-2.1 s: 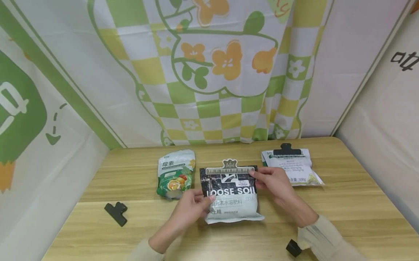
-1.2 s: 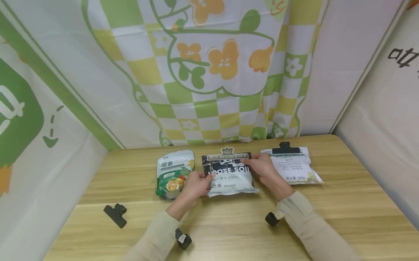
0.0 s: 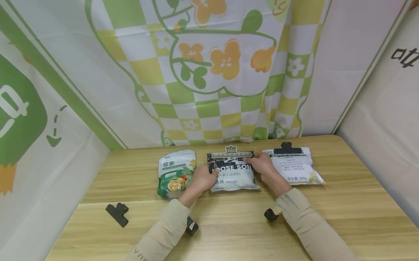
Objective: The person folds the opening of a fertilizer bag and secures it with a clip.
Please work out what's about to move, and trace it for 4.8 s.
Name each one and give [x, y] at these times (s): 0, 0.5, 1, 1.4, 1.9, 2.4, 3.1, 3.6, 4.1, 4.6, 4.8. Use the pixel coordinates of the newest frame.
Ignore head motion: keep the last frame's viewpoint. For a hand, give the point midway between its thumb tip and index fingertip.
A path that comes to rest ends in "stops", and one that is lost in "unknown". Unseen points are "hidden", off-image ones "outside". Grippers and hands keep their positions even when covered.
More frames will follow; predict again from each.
left hand: [211, 171] [211, 175] [207, 170] [187, 156] [159, 157] [152, 166] [154, 172] [158, 174] [158, 174] [157, 168] [159, 165]
right hand: [240, 158] [241, 160] [241, 157] [231, 156] [214, 159] [197, 165] [179, 178] [179, 176] [179, 177] [180, 175] [183, 172]

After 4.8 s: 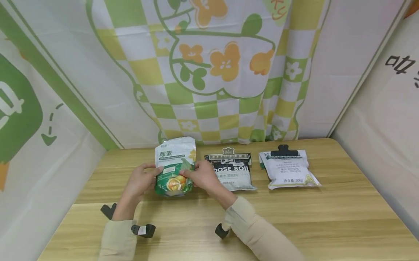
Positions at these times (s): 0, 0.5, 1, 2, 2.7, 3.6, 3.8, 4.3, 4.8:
green and white fertilizer bag with fruit picture: [175, 168] [183, 166] [198, 175] [229, 203] stops
left hand: [156, 166] [164, 164] [178, 175] [210, 195] [210, 199] [209, 189] [209, 188] [208, 184] [208, 181]
right hand: [180, 173] [193, 172] [208, 183] [237, 205] [240, 205] [237, 189] [238, 188] [238, 186] [238, 181]

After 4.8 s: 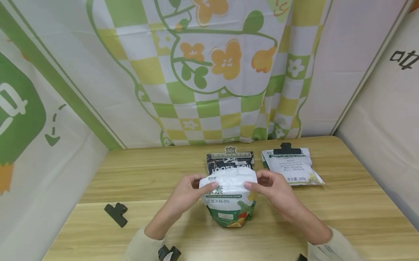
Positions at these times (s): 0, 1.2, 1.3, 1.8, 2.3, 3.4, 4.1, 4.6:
green and white fertilizer bag with fruit picture: [230, 201] [230, 207] [229, 207] [229, 208] [228, 214] [225, 222] stops
left hand: [210, 180] [213, 194] [212, 193] [209, 195] [208, 195] [205, 195] [191, 193] [176, 188]
right hand: [240, 180] [238, 192] [238, 192] [238, 192] [238, 192] [234, 195] stops

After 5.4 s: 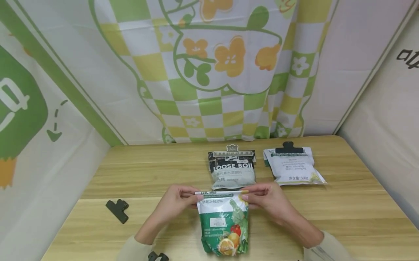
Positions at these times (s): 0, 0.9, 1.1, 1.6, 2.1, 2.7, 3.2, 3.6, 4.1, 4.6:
black bag clip: [118, 210] [118, 210] [118, 210] [118, 210] [118, 210] [120, 212] [120, 209] [122, 207] [131, 195] [138, 183]
left hand: [198, 195] [190, 191] [177, 184] [141, 173] [131, 188] [124, 200] [121, 200] [123, 198] [130, 188] [136, 178]

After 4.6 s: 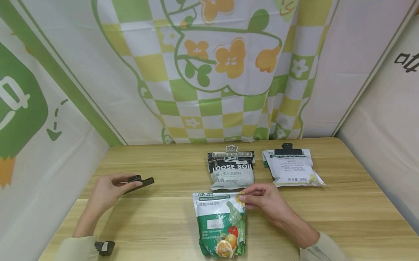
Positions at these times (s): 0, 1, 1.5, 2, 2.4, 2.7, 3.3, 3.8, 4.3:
black bag clip: [137, 183] [171, 174] [183, 173] [196, 170] [206, 174] [212, 174] [217, 187] [218, 189] [219, 190]
left hand: [135, 178] [163, 172] [177, 170] [190, 169] [201, 173] [206, 175] [212, 186] stops

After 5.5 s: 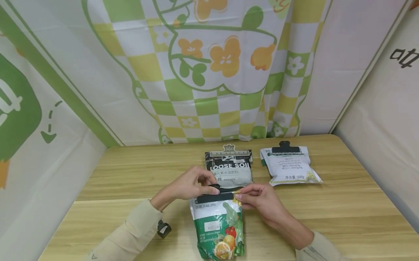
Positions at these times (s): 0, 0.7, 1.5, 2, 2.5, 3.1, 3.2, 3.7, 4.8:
green and white fertilizer bag with fruit picture: [218, 225] [219, 227] [220, 226] [219, 227] [220, 227] [221, 222] [219, 221] [205, 207] [171, 182]
black bag clip: [215, 195] [214, 197] [216, 195] [215, 195] [216, 195] [217, 191] [216, 188] [203, 176] [172, 159]
left hand: [212, 190] [212, 192] [199, 188] [197, 216] [205, 221] [205, 215] [203, 212] [190, 201] [155, 177]
right hand: [231, 194] [230, 194] [231, 194] [232, 194] [232, 194] [232, 191] [230, 189] [218, 177] [188, 162]

